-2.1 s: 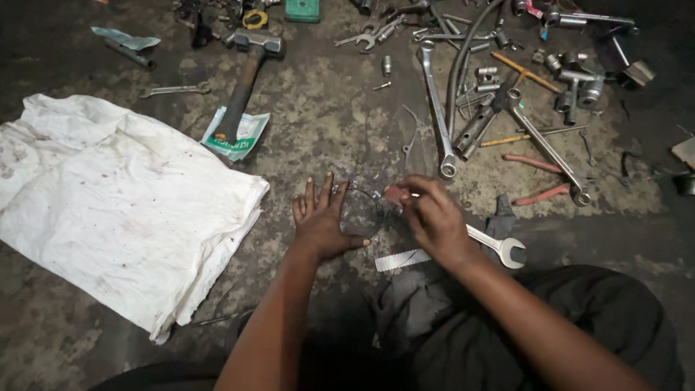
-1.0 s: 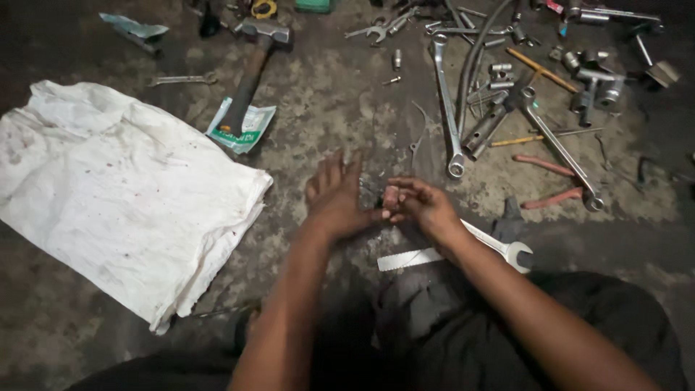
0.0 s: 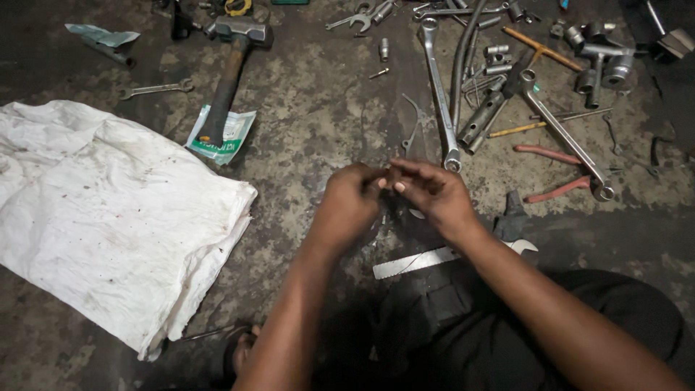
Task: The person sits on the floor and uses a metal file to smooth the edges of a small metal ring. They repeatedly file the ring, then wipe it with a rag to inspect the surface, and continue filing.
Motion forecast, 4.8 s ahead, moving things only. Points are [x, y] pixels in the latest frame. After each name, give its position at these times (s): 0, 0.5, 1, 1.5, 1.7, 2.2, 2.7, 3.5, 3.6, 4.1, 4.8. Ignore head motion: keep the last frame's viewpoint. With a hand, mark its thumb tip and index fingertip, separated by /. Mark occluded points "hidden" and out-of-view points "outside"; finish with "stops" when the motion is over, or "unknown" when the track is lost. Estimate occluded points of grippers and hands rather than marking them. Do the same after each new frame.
small reddish-brown sandpaper piece: [390, 178] [392, 169] [400, 177] [393, 186] [392, 188] [397, 185] [411, 195] [393, 199] [389, 214] [385, 213] [377, 225]
small tan sandpaper scrap: hidden hidden hidden hidden hidden hidden [354, 169] [351, 141] stops
left hand: [381, 183]/[386, 173] [375, 167]/[380, 167] [405, 176]/[396, 173] [392, 169]/[391, 178] [392, 168]/[395, 178] [393, 169]/[382, 172] [357, 161]/[358, 177] [365, 226]/[348, 159] [365, 240]/[355, 172] [369, 254]/[347, 172] [369, 251]/[353, 181]
right hand: [398, 186]/[392, 163] [404, 182]/[405, 163] [409, 173]/[409, 167] [400, 185]/[406, 180] [404, 187]/[407, 185] [397, 195]/[404, 191] [410, 196]/[415, 195] [401, 195]/[400, 190] [395, 213]/[384, 203] [392, 215]/[387, 209] [386, 227]/[381, 220]

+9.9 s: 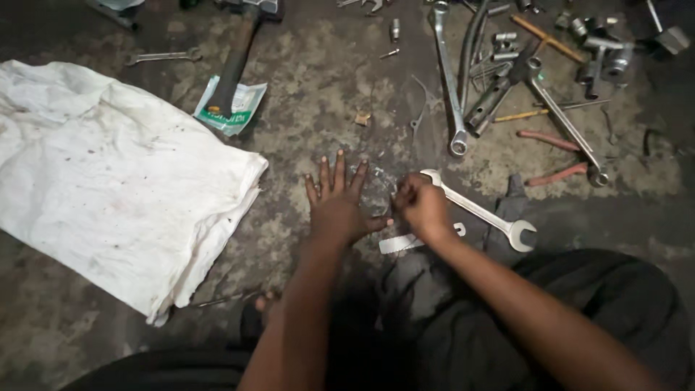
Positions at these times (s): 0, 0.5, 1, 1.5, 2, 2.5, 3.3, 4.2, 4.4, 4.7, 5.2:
small reddish-brown sandpaper piece: [394, 198] [395, 204] [393, 203] [393, 205] [408, 190] [396, 201] [390, 201] [390, 194] [392, 201] [391, 191] [386, 203]
right hand: [398, 197]/[403, 194] [400, 197]/[402, 198] [397, 202]/[403, 204] [400, 199]/[402, 200] [414, 187]/[419, 188] [397, 203]/[405, 197] [401, 194]/[400, 191] [398, 191]/[401, 191] [396, 194]/[401, 196] [398, 190]/[401, 188] [388, 199]/[393, 193]

